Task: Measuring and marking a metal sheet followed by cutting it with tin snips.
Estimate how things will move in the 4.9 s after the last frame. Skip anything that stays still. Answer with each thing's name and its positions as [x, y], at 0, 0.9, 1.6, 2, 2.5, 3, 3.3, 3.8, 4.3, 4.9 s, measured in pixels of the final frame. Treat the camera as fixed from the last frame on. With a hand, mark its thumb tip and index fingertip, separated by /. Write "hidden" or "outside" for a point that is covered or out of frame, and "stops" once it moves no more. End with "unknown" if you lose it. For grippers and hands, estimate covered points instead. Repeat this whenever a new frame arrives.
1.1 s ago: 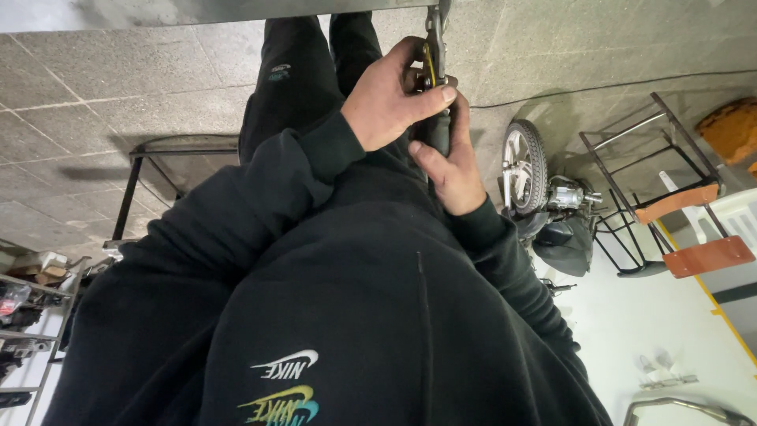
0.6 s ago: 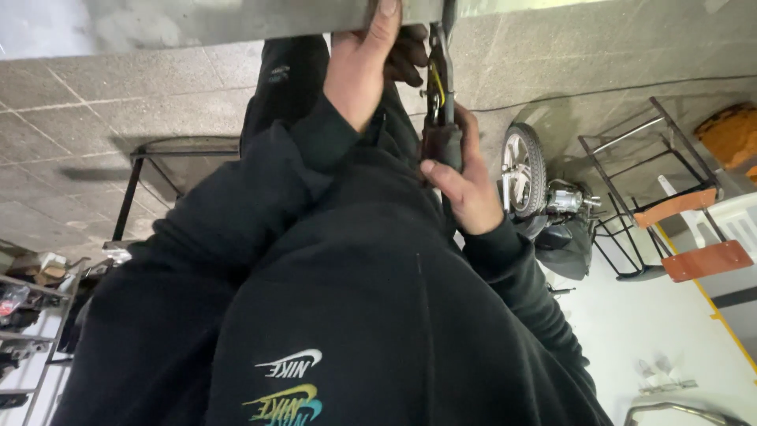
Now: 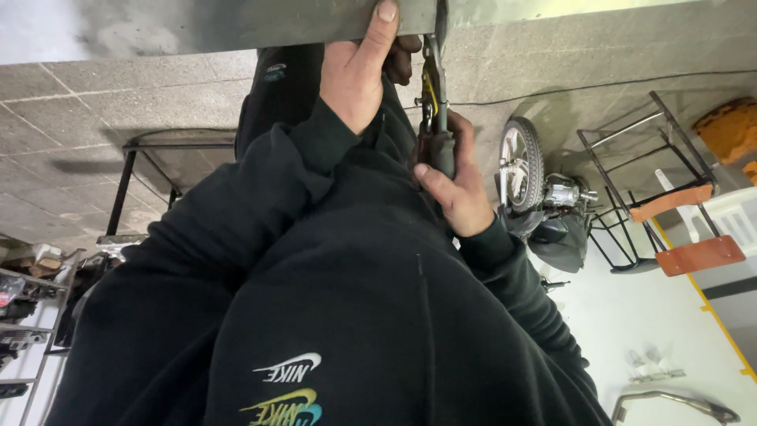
left hand: [385, 6]/[411, 46] [392, 15]/[414, 45] [377, 6]/[405, 27] [372, 7]/[398, 18] [373, 10]/[401, 22] [379, 6]/[403, 21] [383, 12]/[405, 24] [416, 85]/[416, 33] [385, 27]/[392, 4] [384, 32]/outside
right hand: [419, 170]/[439, 114] [419, 165]/[438, 119] [417, 162]/[437, 120] [419, 161]/[442, 115] [423, 157]/[445, 111] [421, 157]/[446, 115] [420, 154]/[443, 113] [425, 148]/[450, 109] [434, 153]/[451, 105] [430, 148]/[446, 111]

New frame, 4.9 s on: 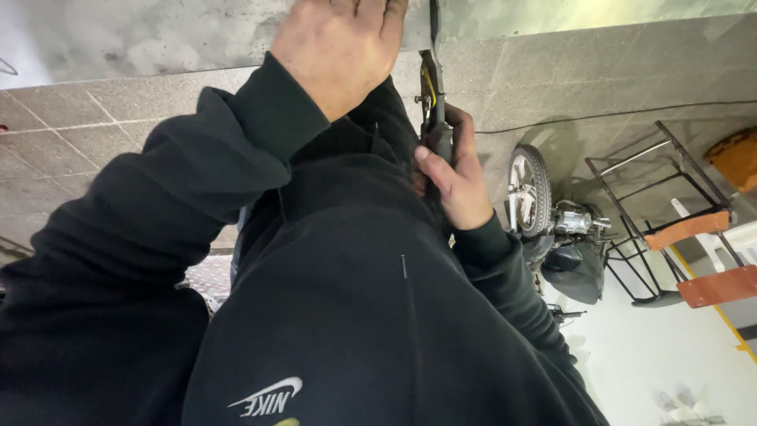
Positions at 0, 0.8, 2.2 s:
left hand: [367, 29]/outside [375, 31]/outside [380, 41]/outside

